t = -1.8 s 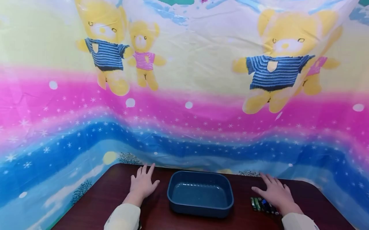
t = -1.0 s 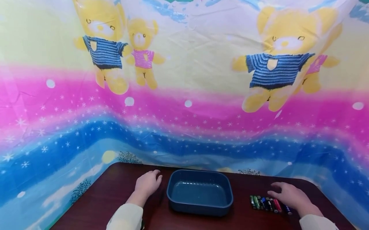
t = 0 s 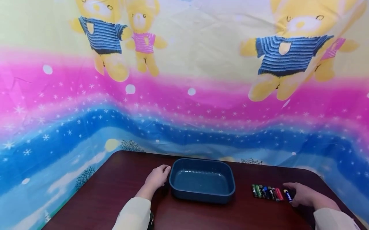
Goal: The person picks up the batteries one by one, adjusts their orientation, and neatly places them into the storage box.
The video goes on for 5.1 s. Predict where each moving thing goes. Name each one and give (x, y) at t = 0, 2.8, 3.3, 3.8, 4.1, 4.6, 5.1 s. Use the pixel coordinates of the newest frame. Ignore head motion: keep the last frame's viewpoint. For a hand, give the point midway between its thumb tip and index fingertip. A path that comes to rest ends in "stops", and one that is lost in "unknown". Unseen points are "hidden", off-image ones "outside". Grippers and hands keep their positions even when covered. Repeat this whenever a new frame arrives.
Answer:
blue battery with gold tip: (288, 196) hidden hidden (277, 176) (274, 174) (269, 171) (264, 170)

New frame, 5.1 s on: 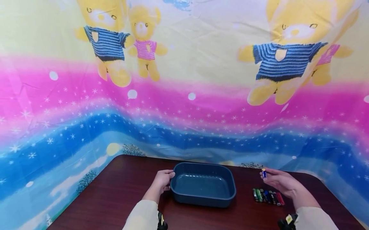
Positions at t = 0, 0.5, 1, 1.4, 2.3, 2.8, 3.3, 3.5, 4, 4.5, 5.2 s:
blue battery with gold tip: (264, 173) (261, 173) (255, 170) (251, 168) (244, 164) (238, 164) (234, 163) (231, 161) (222, 159) (214, 158) (210, 159)
right hand: (265, 176) (264, 175) (259, 172) (254, 170) (246, 166) (241, 165) (236, 164) (233, 162) (224, 160) (216, 158) (212, 159)

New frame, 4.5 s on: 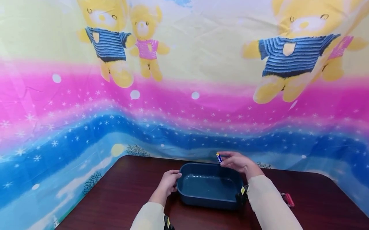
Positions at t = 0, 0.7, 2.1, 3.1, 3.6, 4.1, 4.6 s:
blue battery with gold tip: (219, 158) (215, 159) (206, 166) (195, 177) (194, 181) (191, 181) (189, 182)
right hand: (222, 159) (217, 159) (208, 167) (197, 177) (195, 182) (193, 183) (191, 183)

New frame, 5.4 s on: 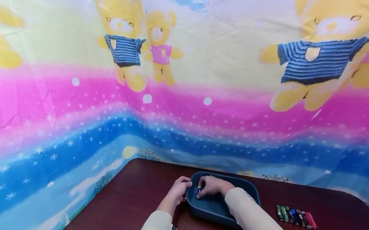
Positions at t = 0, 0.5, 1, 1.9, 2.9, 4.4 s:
right hand: (200, 192) (200, 193) (201, 189) (228, 176) (280, 191) unknown

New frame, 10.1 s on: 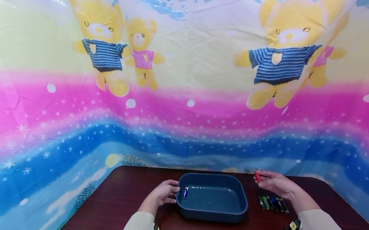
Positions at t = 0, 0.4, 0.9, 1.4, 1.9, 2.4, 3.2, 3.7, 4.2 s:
red battery: (258, 178) (255, 178) (250, 179) (248, 179) (244, 176) (241, 174) (237, 174) (234, 171) (231, 166)
right hand: (261, 179) (257, 180) (252, 180) (250, 180) (246, 177) (244, 176) (239, 175) (236, 173) (233, 167)

